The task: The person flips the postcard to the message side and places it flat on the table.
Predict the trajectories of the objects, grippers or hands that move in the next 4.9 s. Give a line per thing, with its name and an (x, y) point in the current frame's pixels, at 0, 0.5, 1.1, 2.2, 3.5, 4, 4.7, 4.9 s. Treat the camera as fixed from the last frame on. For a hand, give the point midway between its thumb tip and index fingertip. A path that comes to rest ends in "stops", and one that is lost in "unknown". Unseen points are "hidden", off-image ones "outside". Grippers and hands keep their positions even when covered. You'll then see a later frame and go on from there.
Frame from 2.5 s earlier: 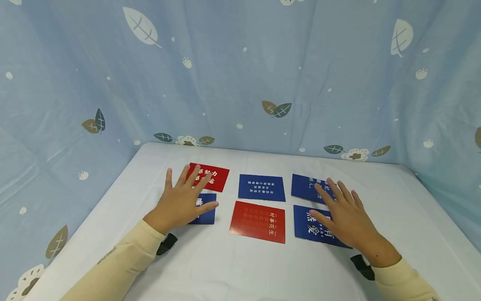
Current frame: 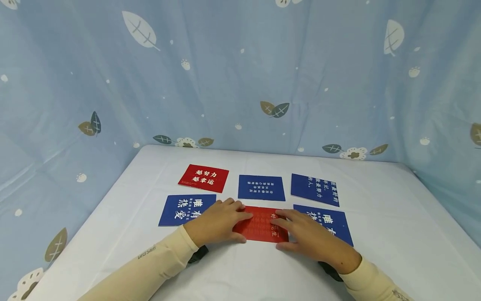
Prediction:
left hand: (248, 232) (247, 233) (246, 233) (246, 230) (242, 224) (242, 221) (241, 216) (241, 214)

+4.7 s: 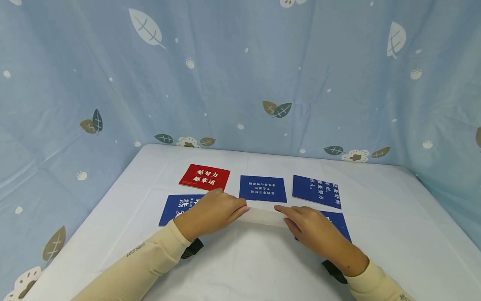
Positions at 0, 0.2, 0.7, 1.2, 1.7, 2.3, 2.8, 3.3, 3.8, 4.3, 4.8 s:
red postcard with white back: (262, 216) (261, 216) (261, 218) (260, 219) (260, 219) (260, 220) (259, 223) stops
right hand: (279, 218) (279, 216) (276, 217) (276, 217) (280, 217) (278, 220) (277, 225) (278, 232) stops

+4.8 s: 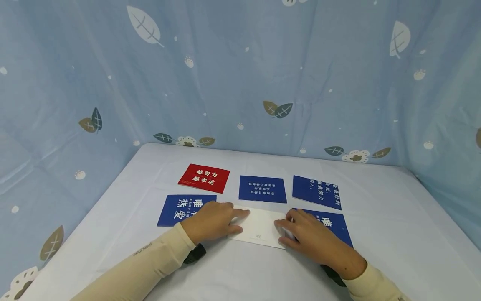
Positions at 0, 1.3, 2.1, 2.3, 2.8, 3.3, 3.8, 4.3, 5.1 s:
left hand: (244, 226) (244, 225) (272, 220) (289, 229) (302, 235) stops
right hand: (276, 236) (313, 238) (317, 236) (318, 236) (319, 237) (320, 237) (324, 238) stops

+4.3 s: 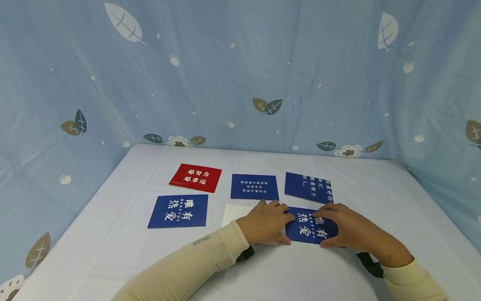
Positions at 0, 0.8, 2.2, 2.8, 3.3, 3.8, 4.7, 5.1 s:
blue postcard with four large characters and white back: (313, 227) (313, 227) (310, 218) (315, 208) (312, 209) (313, 214) (314, 226) (315, 229)
left hand: (292, 234) (292, 232) (288, 230) (292, 210) (293, 203) (296, 205) (295, 225) (294, 230)
right hand: (316, 235) (316, 237) (325, 230) (326, 212) (328, 208) (326, 206) (320, 222) (318, 227)

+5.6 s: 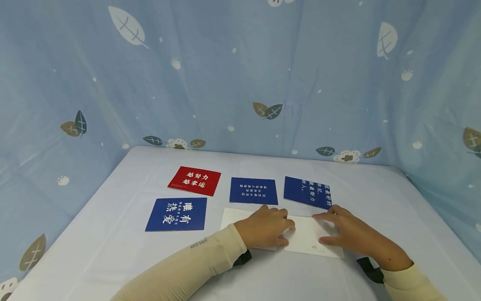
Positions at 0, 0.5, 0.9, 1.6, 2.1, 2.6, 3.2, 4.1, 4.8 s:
left hand: (290, 241) (291, 240) (292, 242) (292, 236) (294, 203) (288, 200) stops
right hand: (316, 234) (315, 234) (318, 212) (313, 200) (315, 201) (317, 204) (319, 205) (327, 209) (329, 208)

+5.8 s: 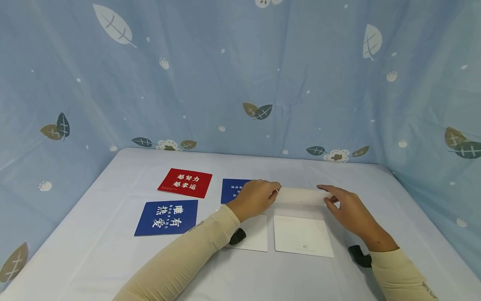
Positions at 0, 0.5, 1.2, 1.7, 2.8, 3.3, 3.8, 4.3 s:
left hand: (277, 195) (277, 193) (281, 183) (282, 196) (280, 209) (279, 210) (280, 212) (265, 212)
right hand: (322, 195) (322, 195) (324, 197) (320, 200) (314, 213) (313, 213) (313, 213) (310, 210)

